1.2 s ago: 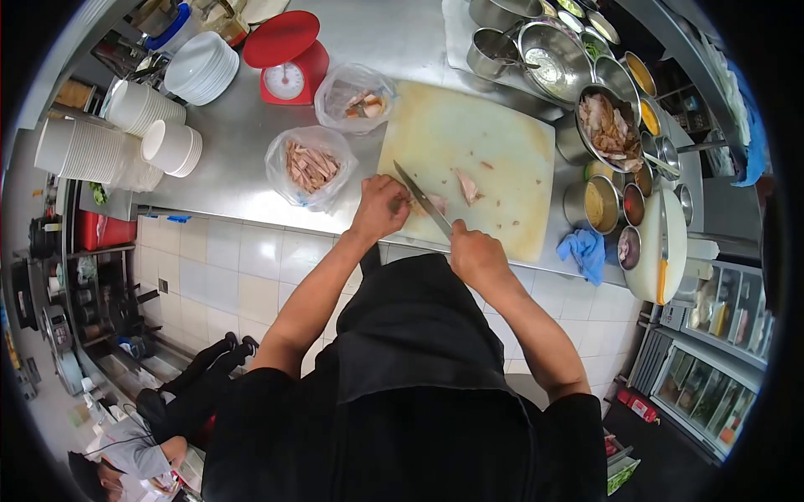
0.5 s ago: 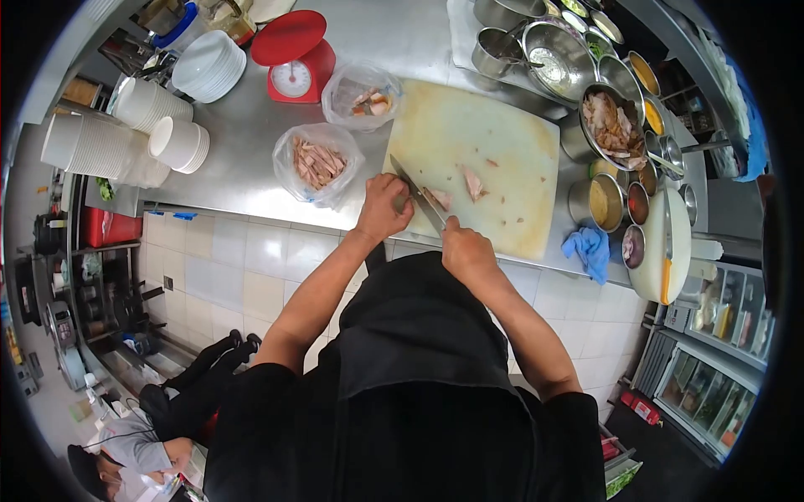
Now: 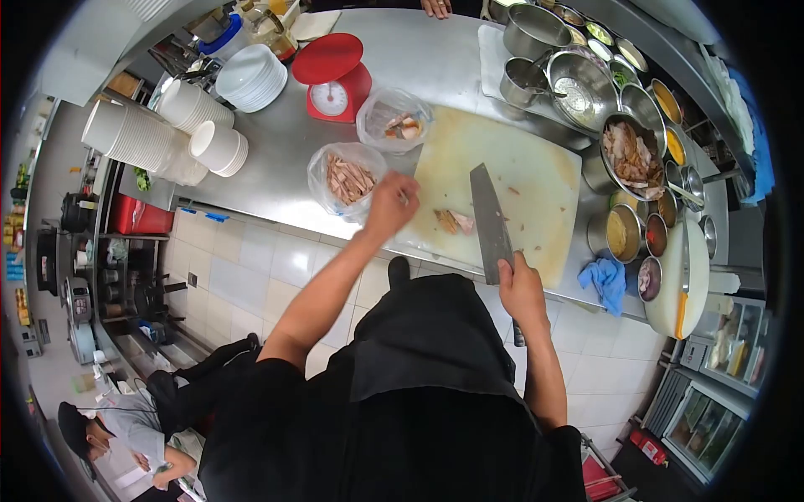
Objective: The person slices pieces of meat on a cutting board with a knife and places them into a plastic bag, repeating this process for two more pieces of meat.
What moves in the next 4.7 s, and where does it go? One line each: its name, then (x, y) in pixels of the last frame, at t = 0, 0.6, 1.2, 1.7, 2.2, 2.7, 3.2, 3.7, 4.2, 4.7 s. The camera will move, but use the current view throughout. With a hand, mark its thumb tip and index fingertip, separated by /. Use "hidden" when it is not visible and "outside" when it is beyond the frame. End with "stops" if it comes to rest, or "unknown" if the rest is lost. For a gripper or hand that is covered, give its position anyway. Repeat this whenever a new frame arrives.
steel cleaver: (492, 236) (512, 250) (488, 261) (413, 230) (491, 245) (474, 252) (483, 253) (475, 249) (459, 248) (446, 234)
small pink meat chunk: (464, 222) (463, 223) (440, 193) (432, 194) (437, 193) (452, 227) (463, 226) (454, 221) (438, 228) (436, 225)
browned meat slices: (446, 221) (447, 221) (447, 222) (343, 176) hidden hidden hidden hidden hidden hidden
left hand: (411, 190)/(413, 185) (460, 223)/(461, 200) (437, 206)/(431, 189) (351, 174)/(345, 165) (429, 195)/(435, 178) (436, 225)/(449, 213) (456, 233)/(467, 220) (439, 216)/(451, 210) (432, 229)/(437, 219) (436, 227)/(437, 221)
right hand: (503, 260)/(512, 256) (519, 274)/(524, 275) (499, 279)/(496, 282) (434, 247)/(443, 247) (500, 265)/(506, 267) (486, 279)/(492, 277) (492, 279)/(498, 279) (488, 276)/(493, 273) (474, 284)/(482, 285) (458, 278)/(463, 272)

